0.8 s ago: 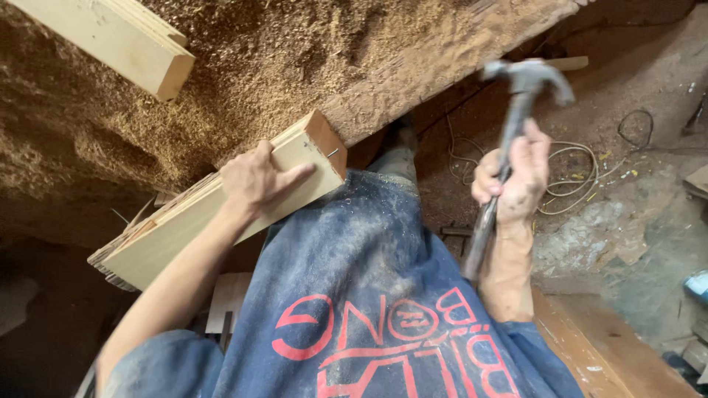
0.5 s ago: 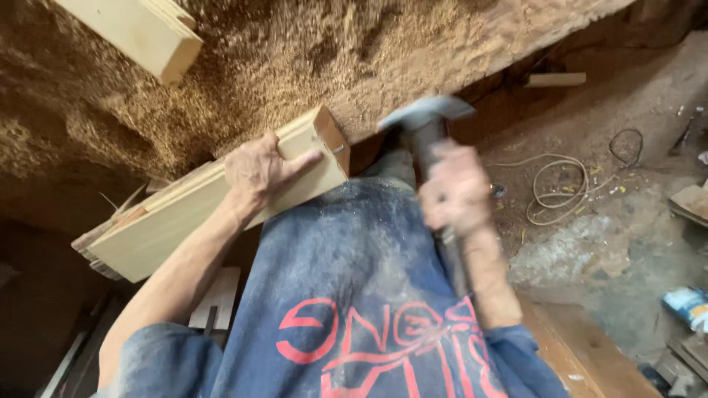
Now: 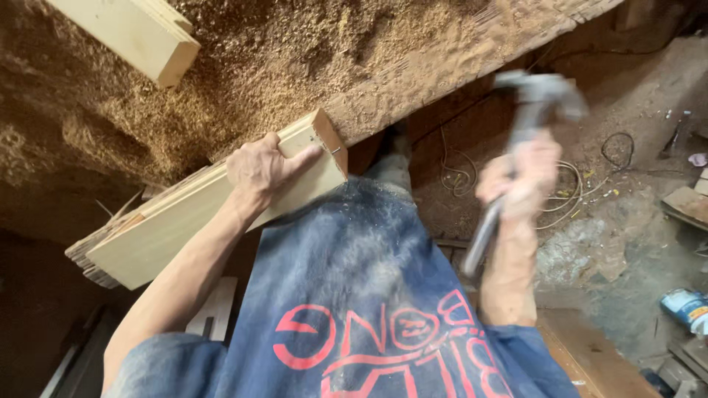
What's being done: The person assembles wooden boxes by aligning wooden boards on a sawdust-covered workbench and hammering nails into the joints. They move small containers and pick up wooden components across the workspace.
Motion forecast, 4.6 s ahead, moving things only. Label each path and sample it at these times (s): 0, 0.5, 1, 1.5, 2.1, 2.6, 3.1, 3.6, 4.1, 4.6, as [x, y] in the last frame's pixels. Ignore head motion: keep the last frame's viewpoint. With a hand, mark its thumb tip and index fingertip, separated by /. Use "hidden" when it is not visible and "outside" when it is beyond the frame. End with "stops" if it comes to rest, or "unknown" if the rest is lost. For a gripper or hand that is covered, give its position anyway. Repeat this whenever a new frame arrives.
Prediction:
claw hammer: [517, 155] [527, 149] [436, 182] [449, 164] [421, 168] [332, 207] [313, 219] [426, 143] [338, 208] [338, 208]
long pale wooden box: [219, 201] [223, 199] [221, 201] [221, 205] [213, 226] [208, 195] [205, 186] [229, 198] [256, 177] [240, 176]
left hand: [317, 153]/[275, 160] [320, 149]/[278, 157] [319, 150]/[279, 159] [326, 167]/[285, 157] [318, 178]/[302, 142] [282, 135]/[265, 130] [277, 123]/[257, 128] [208, 210]/[210, 209] [290, 171]/[293, 175] [270, 188]/[280, 180]
right hand: [507, 146]/[509, 134] [510, 139]/[507, 137] [409, 191]/[413, 163] [452, 144]/[458, 127] [413, 149]/[422, 120] [369, 181]/[350, 177] [360, 175]/[335, 168] [442, 115]/[445, 88] [304, 187]/[293, 153] [294, 179]/[289, 143]

